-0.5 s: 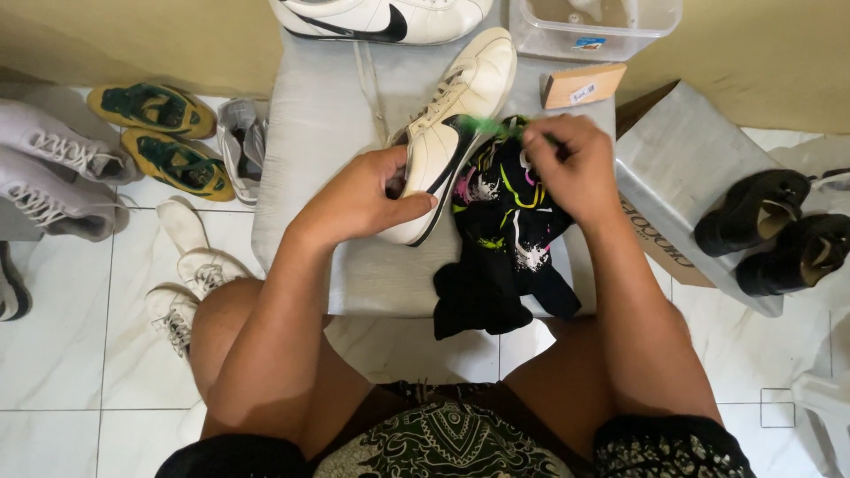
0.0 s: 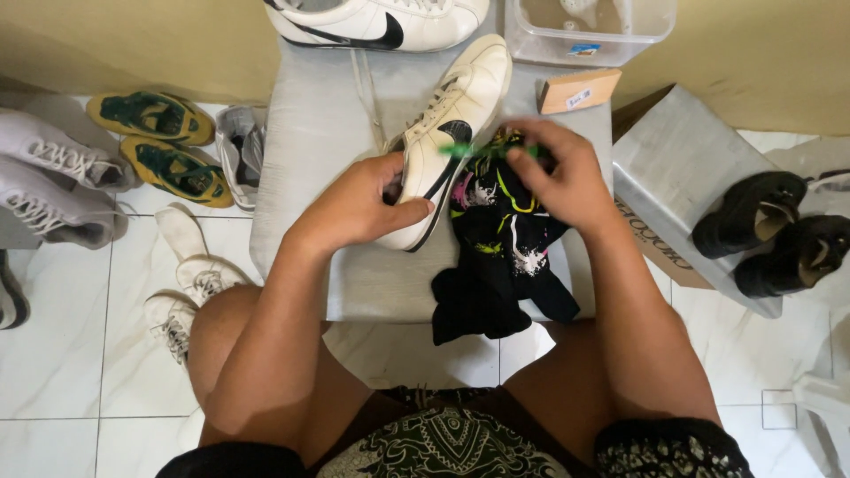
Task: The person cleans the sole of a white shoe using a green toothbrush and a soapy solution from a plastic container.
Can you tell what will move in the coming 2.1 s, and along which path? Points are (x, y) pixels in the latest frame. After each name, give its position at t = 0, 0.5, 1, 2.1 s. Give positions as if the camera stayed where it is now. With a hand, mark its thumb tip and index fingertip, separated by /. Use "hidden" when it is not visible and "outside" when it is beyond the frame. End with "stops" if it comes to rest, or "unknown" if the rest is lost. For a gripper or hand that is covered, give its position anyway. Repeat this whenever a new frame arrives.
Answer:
white sneaker with black swoosh: (445, 138) (445, 138) (446, 137) (401, 117)
green toothbrush: (494, 151) (626, 54) (652, 32) (506, 117)
left hand: (431, 204)/(421, 194) (427, 208)/(422, 193) (430, 205)/(411, 198) (348, 137)/(353, 84)
right hand: (509, 154)/(507, 125) (631, 64)/(625, 56) (704, 49)/(656, 13) (538, 121)/(525, 134)

